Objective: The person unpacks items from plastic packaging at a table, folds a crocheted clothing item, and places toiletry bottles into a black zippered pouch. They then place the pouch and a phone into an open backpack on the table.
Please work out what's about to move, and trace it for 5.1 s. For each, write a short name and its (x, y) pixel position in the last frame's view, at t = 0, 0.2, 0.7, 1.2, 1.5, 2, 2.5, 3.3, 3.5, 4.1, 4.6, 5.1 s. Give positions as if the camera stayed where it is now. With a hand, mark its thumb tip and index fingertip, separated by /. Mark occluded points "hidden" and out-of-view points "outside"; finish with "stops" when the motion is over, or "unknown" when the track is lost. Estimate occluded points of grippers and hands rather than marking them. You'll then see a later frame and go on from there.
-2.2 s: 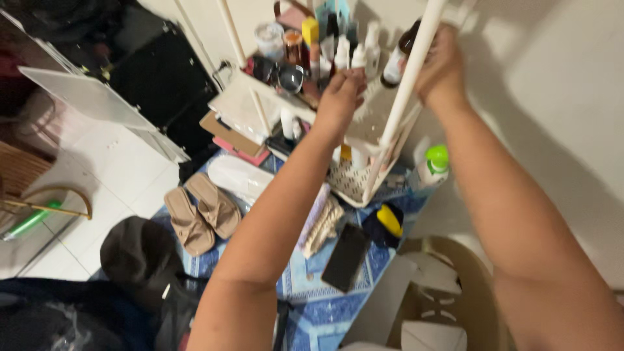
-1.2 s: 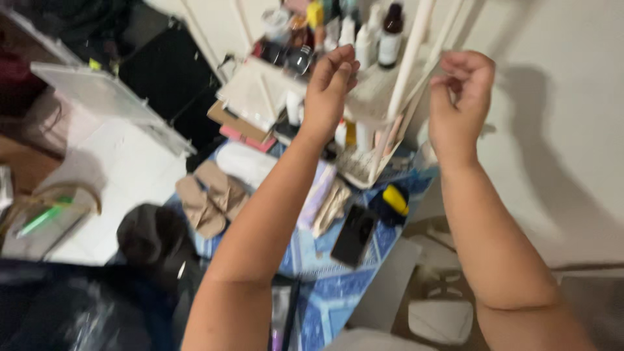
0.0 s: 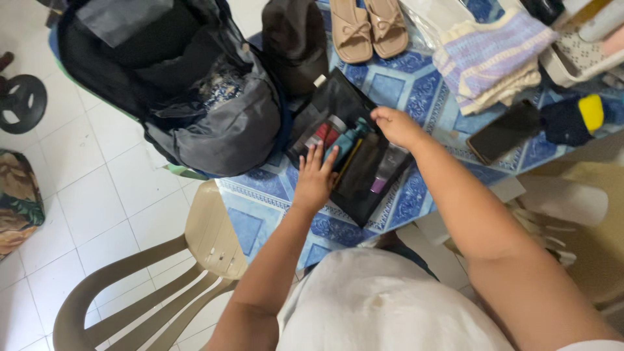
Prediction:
light blue pump bottle: (345, 144) (340, 145) (389, 100) (462, 90) (505, 93) (566, 98) outside (602, 22) (601, 22) (585, 19) (593, 19) (593, 19)
black mesh zippered pouch: (349, 151) (343, 152) (352, 154) (347, 137) stops
left hand: (336, 175)/(336, 145) (333, 174)/(332, 146) (341, 174)/(333, 146) (426, 104)/(424, 78) (456, 110)/(452, 94) (500, 105)/(501, 97) (540, 67)/(544, 64) (565, 14)/(560, 22) (560, 13)/(557, 23) (579, 15)/(572, 6) (568, 48)/(574, 25) (468, 95)/(479, 69)
right hand: (376, 118)/(371, 113) (362, 134)/(365, 118) (408, 84)/(419, 70) (489, 66)/(497, 48) (533, 73)/(546, 49) (558, 112)/(576, 87) outside (568, 55)/(598, 32) (565, 54)/(601, 28) (564, 52)/(569, 51) (592, 83)/(608, 69) (491, 115)/(498, 104)

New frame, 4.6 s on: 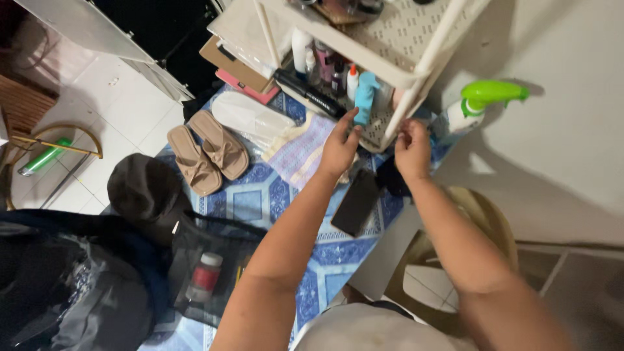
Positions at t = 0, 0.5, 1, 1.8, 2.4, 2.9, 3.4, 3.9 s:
clear bottle of yellow liquid: (249, 289) (249, 289) (249, 289) (267, 274) (256, 217) (237, 243) (249, 245) (346, 201)
black mesh zippered pouch: (215, 273) (215, 273) (232, 280) (239, 272) (238, 277) (231, 281) stops
left hand: (358, 130)/(355, 111) (305, 192)/(302, 170) (227, 277)/(206, 255) (252, 314)/(226, 285) (249, 309)/(224, 283) (210, 265)/(232, 250) (243, 283)/(232, 258) (312, 242)/(305, 213)
right hand: (400, 136)/(404, 125) (337, 194)/(337, 184) (273, 227)/(268, 216) (276, 242)/(274, 239) (288, 180)/(288, 177) (266, 207)/(260, 198) (270, 207)/(260, 190) (356, 190)/(379, 150)

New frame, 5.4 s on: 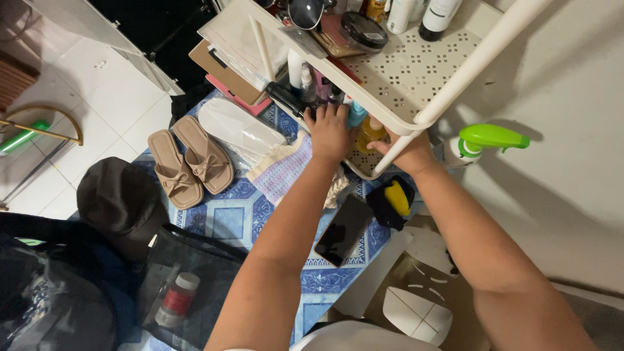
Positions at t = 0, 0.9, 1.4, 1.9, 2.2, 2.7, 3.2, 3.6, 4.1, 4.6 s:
lilac tube with purple cap: (253, 293) (253, 293) (253, 293) (253, 293) (259, 290) (265, 231) (275, 219) (324, 176) (398, 16) (416, 36)
black mesh zippered pouch: (190, 292) (190, 292) (190, 292) (200, 297) (202, 296) (197, 308) outside stops
left hand: (357, 130)/(346, 107) (297, 199)/(297, 169) (246, 255)/(235, 225) (257, 328)/(235, 281) (258, 326)/(236, 281) (258, 323)/(236, 279) (269, 221)/(273, 204) (323, 182)/(318, 163) (387, 16)/outside (398, 36)/(394, 20)
right hand: (371, 148)/(377, 113) (358, 198)/(376, 169) (279, 255)/(270, 227) (265, 247)/(262, 243) (273, 254)/(267, 248) (286, 209)/(290, 205) (298, 192)/(302, 185) (339, 176)/(341, 163) (487, 55)/(501, 37) (423, 38)/(433, 33)

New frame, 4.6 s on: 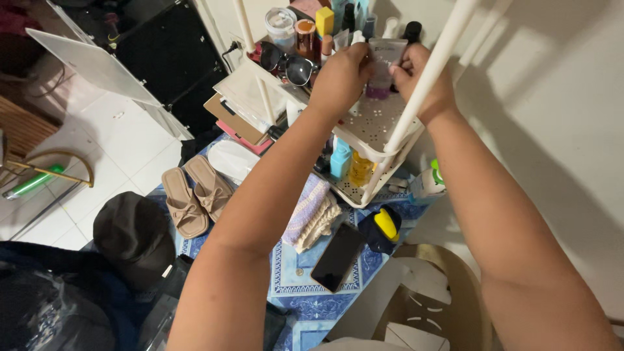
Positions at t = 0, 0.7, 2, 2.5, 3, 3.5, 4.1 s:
lilac tube with purple cap: (384, 66) (371, 61) stops
white jar with red label: (178, 320) (178, 320) (178, 320) (178, 320) (181, 320) (225, 265) (256, 250)
black mesh zippered pouch: (171, 307) (171, 307) (196, 329) (206, 328) (195, 346) (196, 343) (181, 331)
left hand: (370, 68)/(366, 56) (358, 78)/(359, 40) (218, 327)/(200, 294) (207, 331)/(182, 307) (207, 335)/(182, 310) (211, 334)/(180, 309) (261, 261)/(256, 240)
right hand: (393, 68)/(400, 64) (408, 62)/(418, 46) (267, 283)/(261, 260) (267, 271)/(260, 259) (222, 301)/(210, 285) (253, 249)/(260, 228) (286, 231)/(287, 214)

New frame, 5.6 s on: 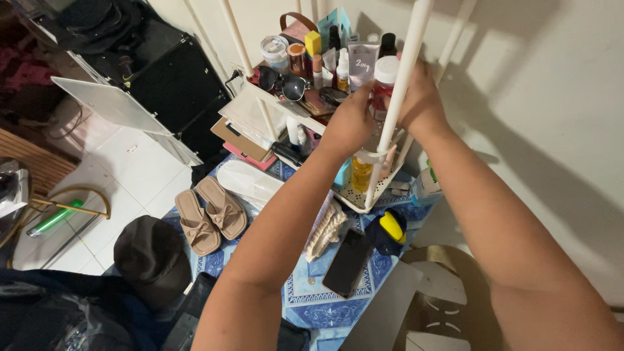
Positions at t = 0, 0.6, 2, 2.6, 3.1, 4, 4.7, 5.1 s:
white jar with red label: (385, 88) (377, 76) stops
small clear spray bottle: hidden hidden (219, 297) (238, 282) (251, 251) (381, 191) (369, 146) (362, 148)
black mesh zippered pouch: (200, 312) (200, 312) (242, 323) (245, 320) (231, 312) stops
left hand: (363, 108)/(372, 80) (311, 179)/(314, 143) (206, 339)/(196, 315) (215, 341)/(201, 317) (252, 272)/(235, 252) (340, 222)/(342, 209) (348, 146)/(368, 151) (351, 151)/(372, 156)
right hand: (383, 98)/(402, 55) (386, 170)/(397, 148) (254, 284)/(247, 274) (276, 254)/(277, 250) (301, 218)/(303, 219) (422, 176)/(432, 173) (381, 135)/(382, 124) (378, 143)/(381, 125)

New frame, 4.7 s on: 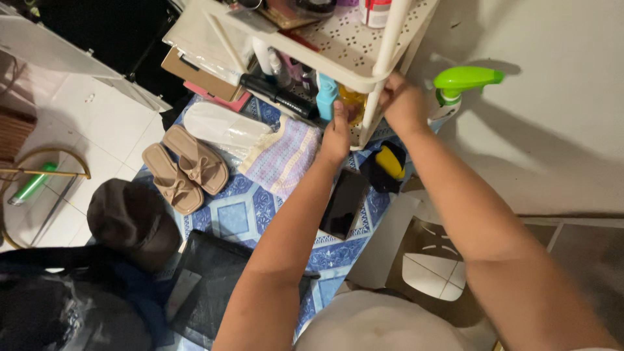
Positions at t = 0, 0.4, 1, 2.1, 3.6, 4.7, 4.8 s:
small clear spray bottle: (369, 112) (360, 116) hidden hidden (362, 123) hidden hidden
light blue and white tube: (182, 292) (182, 292) (182, 292) (182, 292) (248, 245) (469, 116) (520, 66)
black mesh zippered pouch: (213, 291) (213, 291) (213, 291) (242, 318) (222, 335) stops
left hand: (338, 103)/(361, 106) (342, 110)/(365, 114) (304, 196)/(300, 175) (198, 305)/(181, 287) (240, 252)/(243, 239) (331, 175)/(332, 157) (341, 153)/(344, 129)
right hand: (377, 90)/(380, 74) (374, 100)/(379, 78) (330, 193)/(335, 173) (252, 262)/(243, 256) (284, 199)/(284, 194) (444, 128)/(470, 93) (482, 80)/(526, 44)

